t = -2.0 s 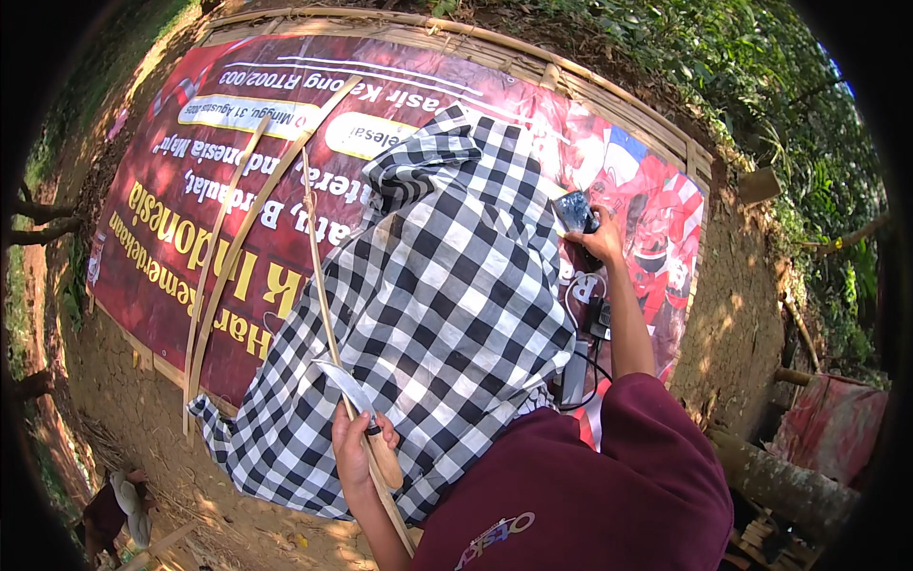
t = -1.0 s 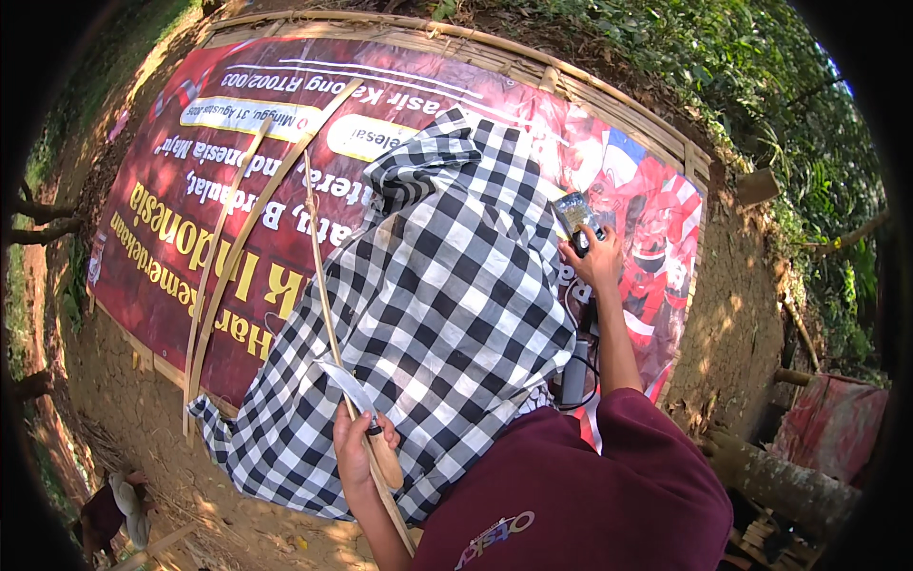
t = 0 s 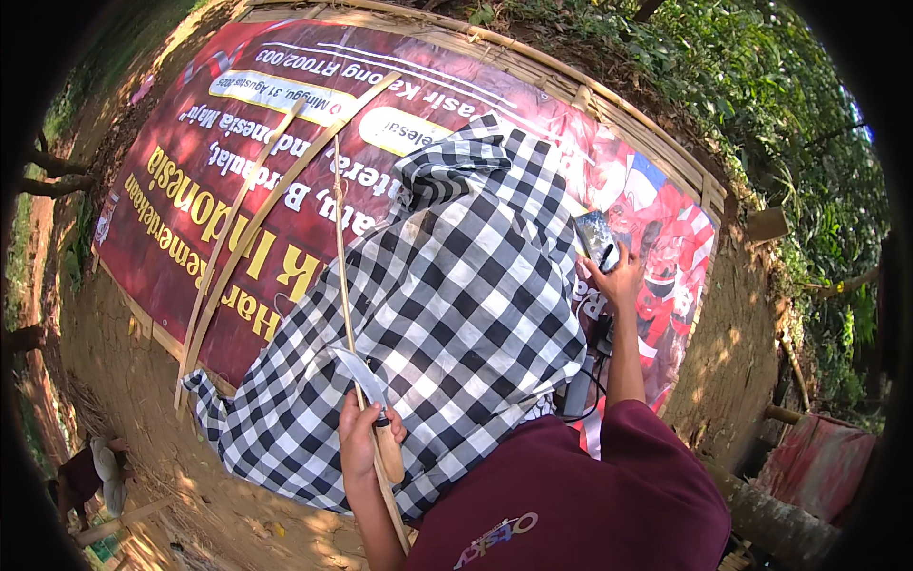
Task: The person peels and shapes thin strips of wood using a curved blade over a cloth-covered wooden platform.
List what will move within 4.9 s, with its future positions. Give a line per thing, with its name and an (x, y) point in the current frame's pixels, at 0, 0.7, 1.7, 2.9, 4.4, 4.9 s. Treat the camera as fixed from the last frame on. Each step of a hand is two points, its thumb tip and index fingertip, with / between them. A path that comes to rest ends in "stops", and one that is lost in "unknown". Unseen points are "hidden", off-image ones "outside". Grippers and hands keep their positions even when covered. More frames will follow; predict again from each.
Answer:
curved knife with wooden handle: (378, 408) (351, 394) (367, 241) (344, 288) (340, 224) (340, 137)
thin bamboo strip: (348, 323) (314, 319) (347, 328) (332, 325) (321, 309) (323, 308)
left hand: (375, 402)/(370, 389) (349, 392)/(347, 380) (383, 442)/(359, 400) (377, 459)/(348, 412) (376, 485)/(338, 418) (380, 486)/(342, 420)
right hand: (586, 261)/(621, 241) (367, 433)/(358, 380) (382, 256)/(405, 247) (357, 291)/(375, 257) (365, 232)/(364, 229) (365, 144)/(384, 137)

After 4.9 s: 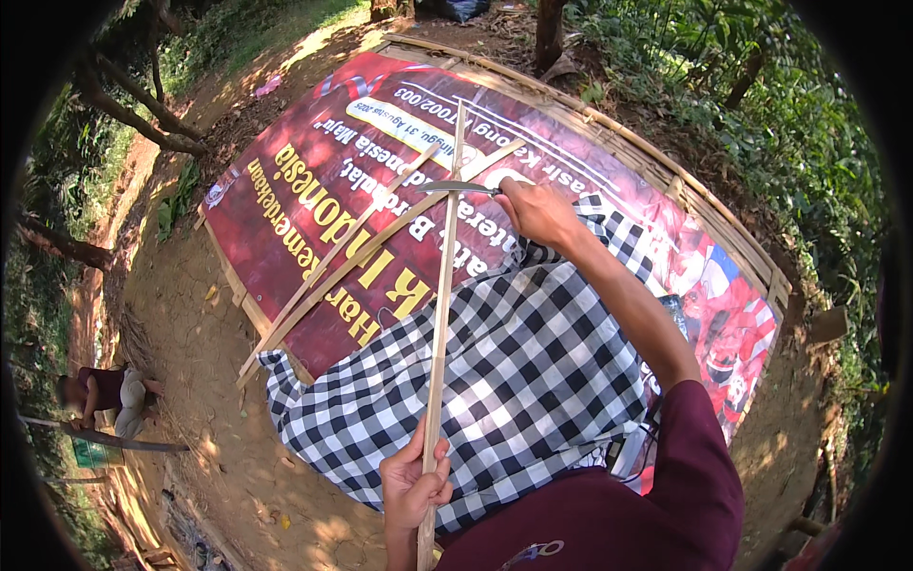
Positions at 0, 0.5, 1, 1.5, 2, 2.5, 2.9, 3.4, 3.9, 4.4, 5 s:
curved knife with wooden handle: (478, 188) (482, 188) (485, 252) (603, 217) (706, 327) (698, 315) (684, 288) (501, 309) (473, 348) (445, 392) (510, 287)
thin bamboo strip: (441, 321) (436, 308) (463, 316) (464, 306) (463, 317) (464, 311) (464, 297) (439, 321) (464, 356) (435, 353) (455, 348)
black smartphone: (673, 314) (673, 314) (673, 314) (673, 314) (667, 331) stops
left hand: (440, 484)/(428, 417) (434, 485)/(423, 418) (445, 487)/(441, 417) (448, 489)/(443, 420) (448, 460)/(440, 394) (450, 455)/(441, 392) (448, 438)/(438, 382) (431, 436)/(442, 423) (467, 461)/(462, 465) (439, 420)/(446, 397) (470, 422)/(464, 426)
right hand: (497, 200)/(513, 197) (500, 207)/(514, 202) (508, 261)/(523, 255) (602, 226)/(604, 238) (688, 322)/(699, 338) (679, 315)/(688, 332) (674, 293)/(679, 309) (500, 326)/(524, 318) (449, 365)/(470, 367) (428, 413)/(438, 405) (461, 308)/(470, 303)

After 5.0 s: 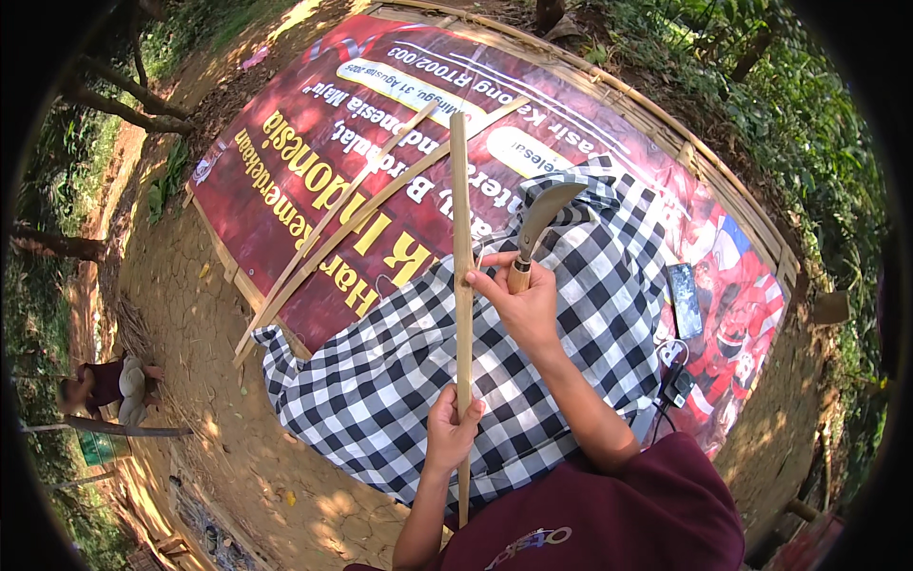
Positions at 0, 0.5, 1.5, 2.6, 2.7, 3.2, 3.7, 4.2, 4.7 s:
curved knife with wooden handle: (525, 251) (541, 282) (501, 270) (608, 171) (533, 264) (473, 305) (460, 326) (452, 326) (441, 387)
thin bamboo strip: (464, 317) (476, 324) (462, 340) (433, 346) (431, 344) (425, 351) (446, 363) (444, 356) (436, 360)
left hand: (480, 397)/(474, 401) (482, 395)/(479, 402) (475, 407)/(474, 416) (445, 406)/(458, 415) (446, 403)/(456, 414) (447, 397)/(444, 411) (467, 412)/(465, 427) (458, 406)/(463, 419) (452, 411)/(455, 427)
right hand: (471, 274)/(481, 268) (481, 297)/(487, 309) (466, 315)/(474, 306) (587, 189)/(584, 191) (521, 274)/(536, 275) (479, 316)/(504, 306) (470, 333)/(493, 329) (460, 334)/(483, 332) (452, 381)/(475, 363)

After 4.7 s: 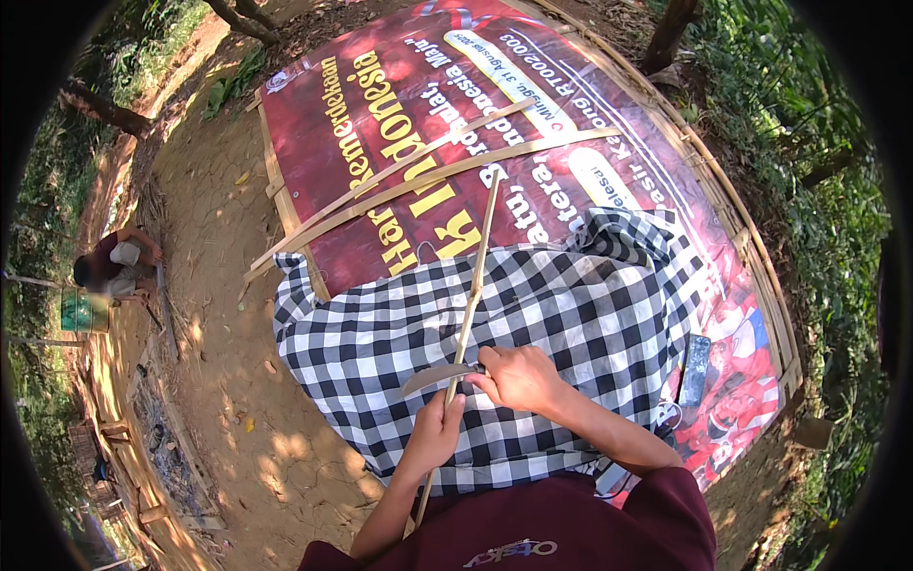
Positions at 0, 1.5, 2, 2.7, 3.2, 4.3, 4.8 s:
curved knife with wooden handle: (459, 370) (472, 283) (484, 248) (486, 245) (478, 249) (468, 270) (511, 225)
thin bamboo strip: (462, 343) (452, 321) (440, 325) (444, 328) (434, 323) (440, 326) (453, 339)
left hand: (461, 396)/(456, 413) (450, 387)/(445, 400) (442, 377)/(439, 395) (442, 379)/(436, 394) (436, 379)/(429, 397) (438, 390)/(434, 406) (441, 401)/(440, 416)
right hand: (474, 368)/(499, 359) (477, 290)/(500, 282) (485, 268)/(504, 277) (486, 268)/(504, 270) (484, 264)/(499, 266) (483, 268)/(497, 269) (502, 246)/(514, 255)

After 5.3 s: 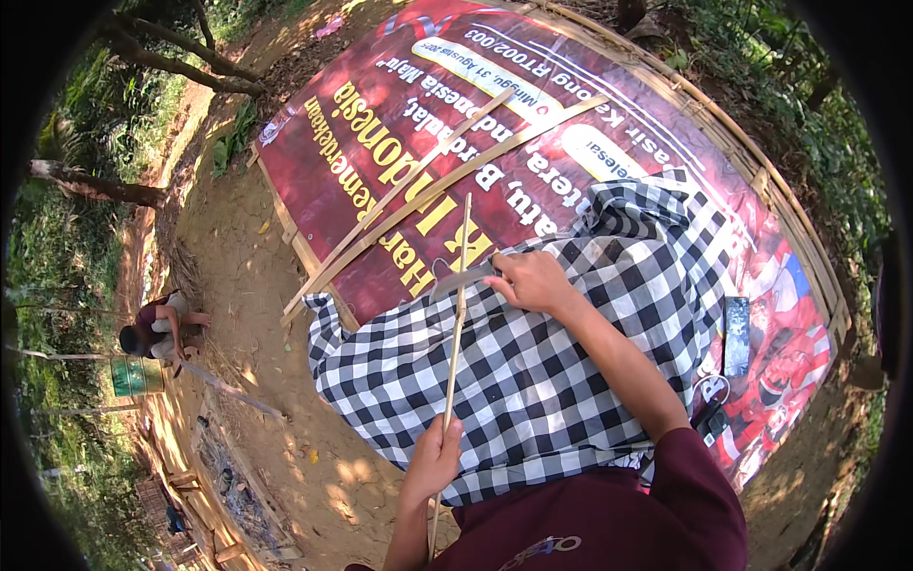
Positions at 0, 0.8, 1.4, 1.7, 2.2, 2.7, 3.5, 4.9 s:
curved knife with wooden handle: (478, 273) (497, 219) (472, 290) (471, 285) (467, 283) (469, 274) (470, 277) (458, 317)
thin bamboo strip: (455, 354) (467, 360) (452, 351) (459, 353) (450, 355) (449, 360) (468, 369) (452, 377)
left hand: (456, 419)/(460, 433) (464, 431)/(471, 445) (446, 424)/(457, 441) (453, 424)/(461, 441) (452, 424)/(453, 441) (459, 430)/(447, 441) (470, 428)/(463, 444) (445, 441)/(459, 461)
right hand: (492, 259)/(509, 262) (508, 227)/(524, 242) (485, 278)/(503, 271) (487, 274)/(506, 274) (482, 271)/(503, 274) (477, 275)/(494, 280) (480, 287)/(498, 286) (475, 301)/(496, 301)

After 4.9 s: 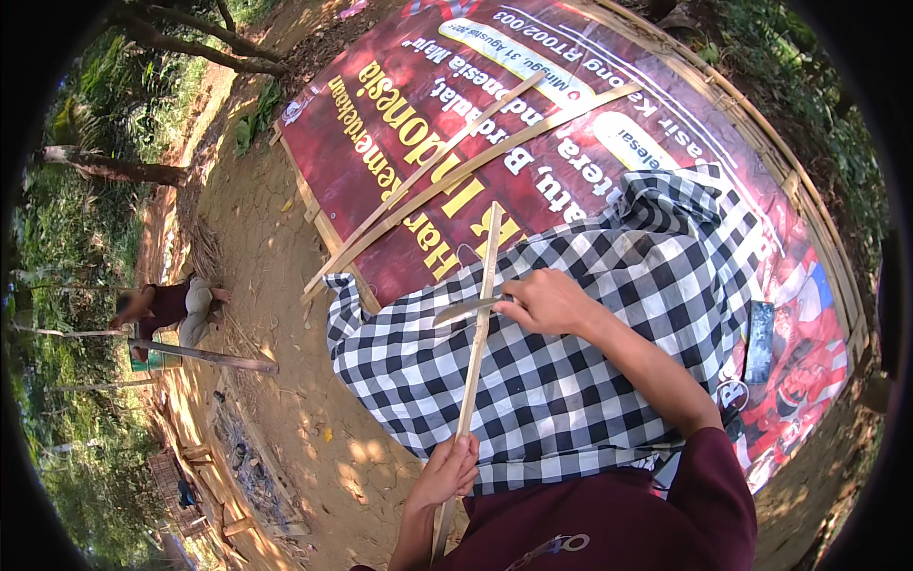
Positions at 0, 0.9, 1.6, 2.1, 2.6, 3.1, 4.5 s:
curved knife with wooden handle: (484, 304) (489, 287) (532, 239) (490, 293) (474, 359) (488, 325) (474, 354)
thin bamboo strip: (474, 365) (462, 369) (464, 355) (443, 340) (462, 326) (474, 336) (473, 334)
left hand: (462, 431)/(474, 452) (450, 440)/(465, 460) (440, 419)/(473, 442) (439, 379)/(465, 398) (453, 359)/(476, 374) (471, 357)/(480, 363) (480, 381)/(479, 369)
right hand: (502, 289)/(523, 290) (504, 280)/(523, 280) (533, 241)/(546, 256) (499, 300)/(515, 297) (475, 372)/(493, 352) (481, 343)/(489, 339) (485, 342)/(507, 327)

